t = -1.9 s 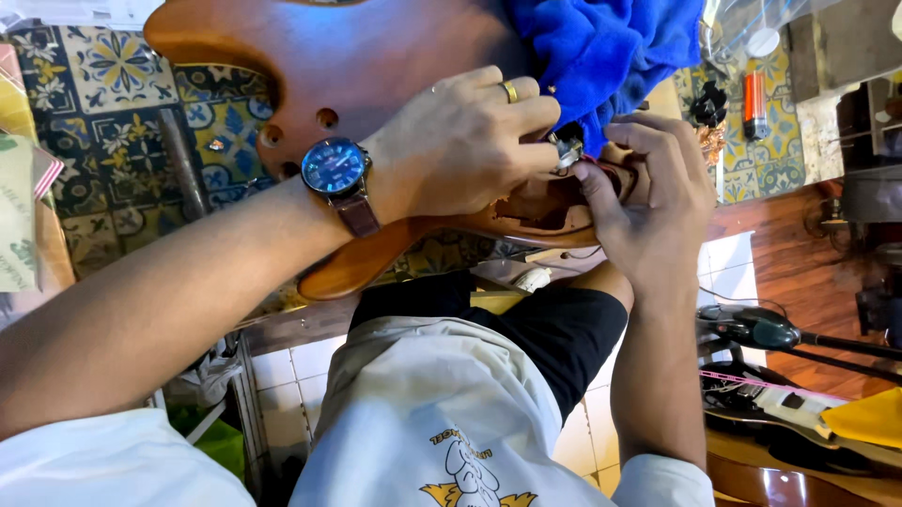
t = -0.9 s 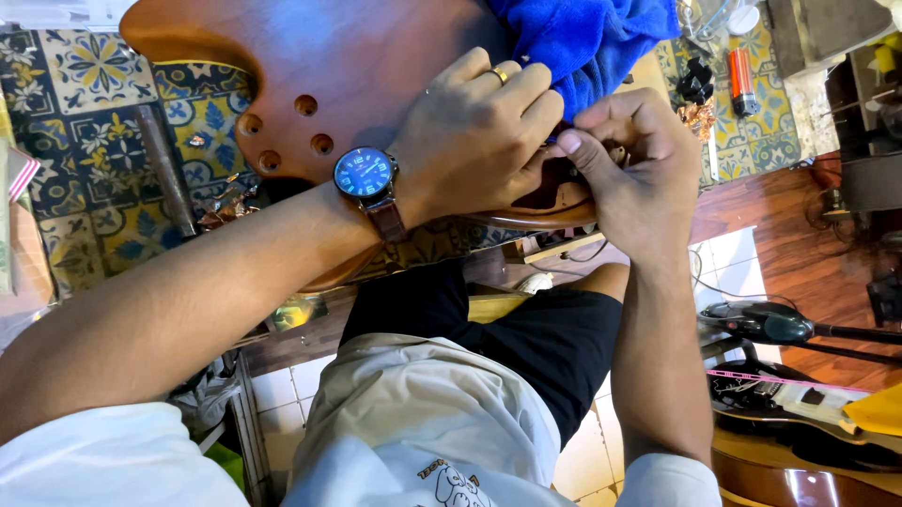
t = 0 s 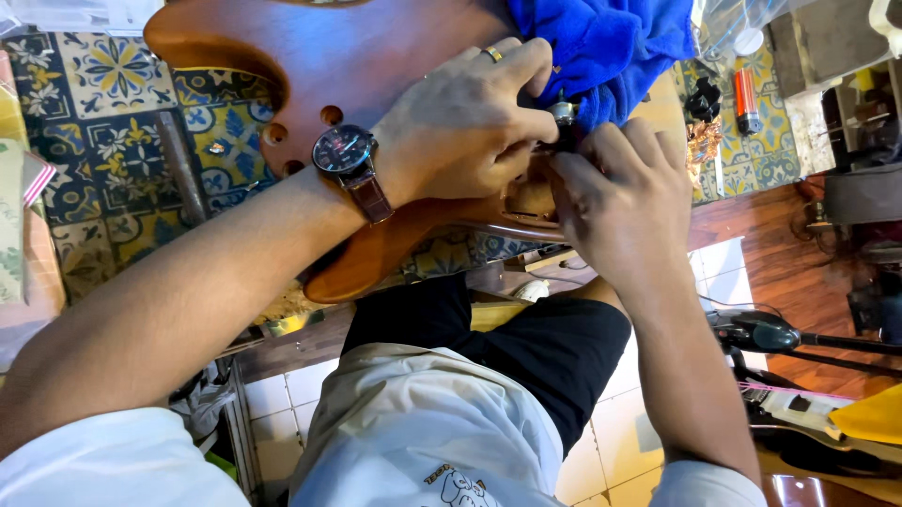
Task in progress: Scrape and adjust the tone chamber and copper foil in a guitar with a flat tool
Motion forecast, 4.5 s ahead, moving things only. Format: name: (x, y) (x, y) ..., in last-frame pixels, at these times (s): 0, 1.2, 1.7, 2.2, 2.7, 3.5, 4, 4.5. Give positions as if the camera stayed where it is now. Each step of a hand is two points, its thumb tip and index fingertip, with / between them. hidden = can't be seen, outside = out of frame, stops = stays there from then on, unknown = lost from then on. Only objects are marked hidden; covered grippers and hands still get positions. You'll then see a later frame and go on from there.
left hand: (530, 133)/(526, 137) (554, 154)/(538, 156) (583, 146)/(553, 168) (552, 133)/(531, 157) (537, 151)/(529, 150) (571, 133)/(542, 166) (573, 140)/(552, 169) (560, 146)/(545, 174)
right hand: (557, 155)/(558, 168) (612, 181)/(621, 199) (606, 180)/(617, 198) (607, 180)/(616, 199) (556, 200)/(555, 160) (580, 214)/(569, 199) (586, 214)/(573, 205) (592, 214)/(576, 203)

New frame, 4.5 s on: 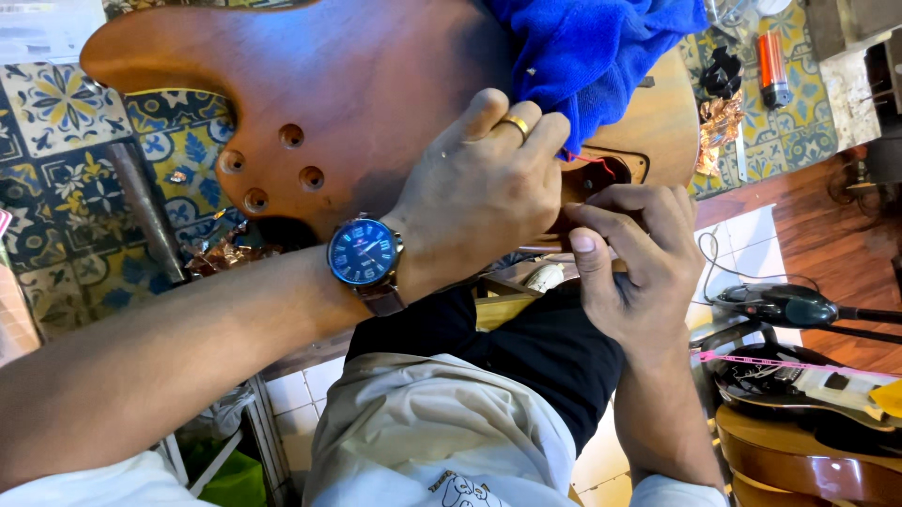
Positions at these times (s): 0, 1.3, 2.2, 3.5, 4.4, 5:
left hand: (545, 149)/(532, 180) (448, 136)/(442, 136) (506, 221)/(515, 235) (504, 206)/(500, 232) (509, 202)/(507, 230) (508, 201)/(512, 232)
right hand: (584, 228)/(567, 211) (577, 202)/(567, 197) (560, 206)/(548, 202) (614, 203)/(605, 200) (606, 199)/(596, 200) (597, 202)/(588, 202)

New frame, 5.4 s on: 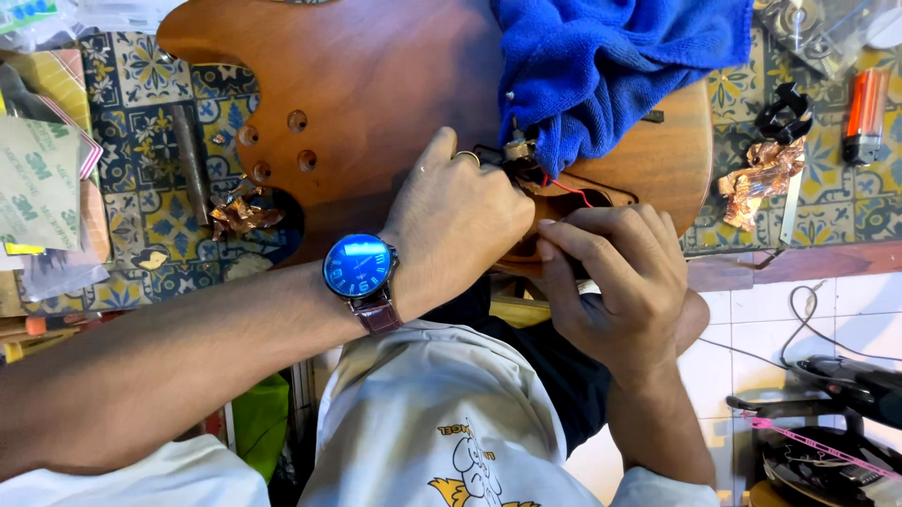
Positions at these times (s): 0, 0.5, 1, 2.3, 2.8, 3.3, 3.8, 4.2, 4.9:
left hand: (498, 205)/(498, 235) (484, 207)/(483, 231) (487, 209)/(466, 225) (398, 264)/(394, 267) (403, 262)/(409, 266) (405, 265)/(410, 263) (381, 266)/(388, 263) (383, 273)/(391, 268) (383, 275)/(391, 271)
right hand: (547, 232)/(542, 230) (552, 230)/(546, 231) (557, 228)/(548, 223) (631, 203)/(594, 303) (578, 96)/(545, 226) (568, 113)/(525, 228) (487, 215)/(490, 217) (415, 248)/(460, 208) (412, 246)/(471, 208)

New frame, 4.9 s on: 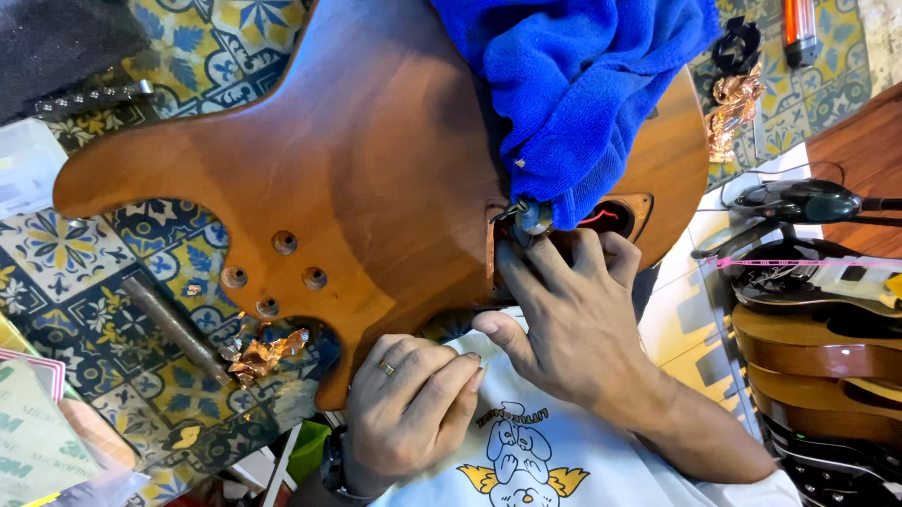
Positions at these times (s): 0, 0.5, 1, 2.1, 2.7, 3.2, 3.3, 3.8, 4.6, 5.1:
blue microfiber cloth: (575, 87) (575, 87) (575, 87) (575, 87) (575, 87) (575, 87) (575, 87) (576, 66) (566, 54) (547, 62)
right hand: (476, 324)/(499, 251) (486, 325)/(498, 238) (535, 263)/(523, 260) (528, 282)/(505, 255) (519, 279)/(522, 288) (523, 281)/(510, 284) (523, 261)/(545, 281) (518, 233)/(530, 259) (505, 216)/(513, 231) (507, 228)/(483, 222)

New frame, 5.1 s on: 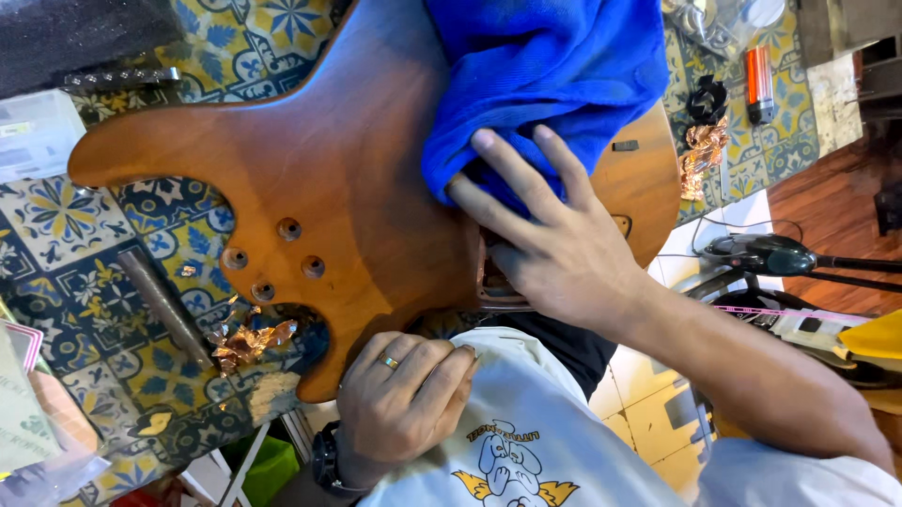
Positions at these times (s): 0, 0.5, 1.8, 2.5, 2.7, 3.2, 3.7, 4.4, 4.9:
blue microfiber cloth: (544, 87) (555, 102) (552, 102) (546, 102) (546, 102) (549, 106) (544, 111) (546, 132) (546, 132)
small copper foil scrap: hidden hidden hidden hidden hidden hidden hidden (604, 381) (479, 363)
left hand: (465, 359)/(470, 352) (492, 359)/(487, 350) (512, 242)/(507, 234) (504, 251)/(498, 259) (508, 249)/(507, 249) (497, 250)/(496, 264) (502, 250)/(499, 259) (584, 387)/(584, 401) (481, 371)/(473, 368)
right hand: (497, 232)/(475, 227) (553, 265)/(553, 259) (706, 277)/(705, 278) (707, 278)/(704, 284) (710, 280)/(708, 285) (709, 285)/(708, 290) (651, 305)/(646, 308) (643, 315)/(641, 317) (627, 344)/(623, 342)

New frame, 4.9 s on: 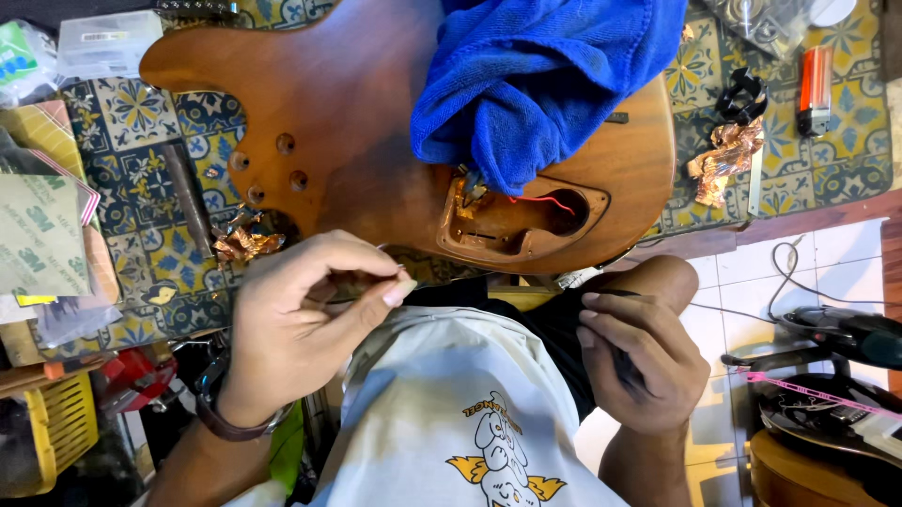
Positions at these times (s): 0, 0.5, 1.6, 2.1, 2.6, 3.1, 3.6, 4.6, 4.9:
flat metal scraper blade: (755, 182) (755, 182) (755, 182) (760, 171) (673, 201) (577, 233) (472, 269) (455, 266) (450, 263)
small copper foil scrap: (403, 276) (421, 225) hidden (378, 235) (214, 252) (225, 247) hidden hidden hidden
left hand: (405, 286)/(395, 277) (395, 235)/(414, 250) (448, 222)/(448, 247) (366, 233)/(372, 214) (205, 251)/(196, 253) (219, 255)/(207, 252) (400, 264)/(396, 237) (430, 257)/(438, 203) (420, 247)/(437, 199)
right hand: (588, 323)/(584, 320) (509, 246)/(501, 242) (568, 269)/(561, 267) (768, 196)/(786, 208) (865, 280)/(844, 287) (549, 357)/(547, 353) (462, 296)/(488, 238) (454, 274)/(466, 238) (450, 270)/(461, 234)

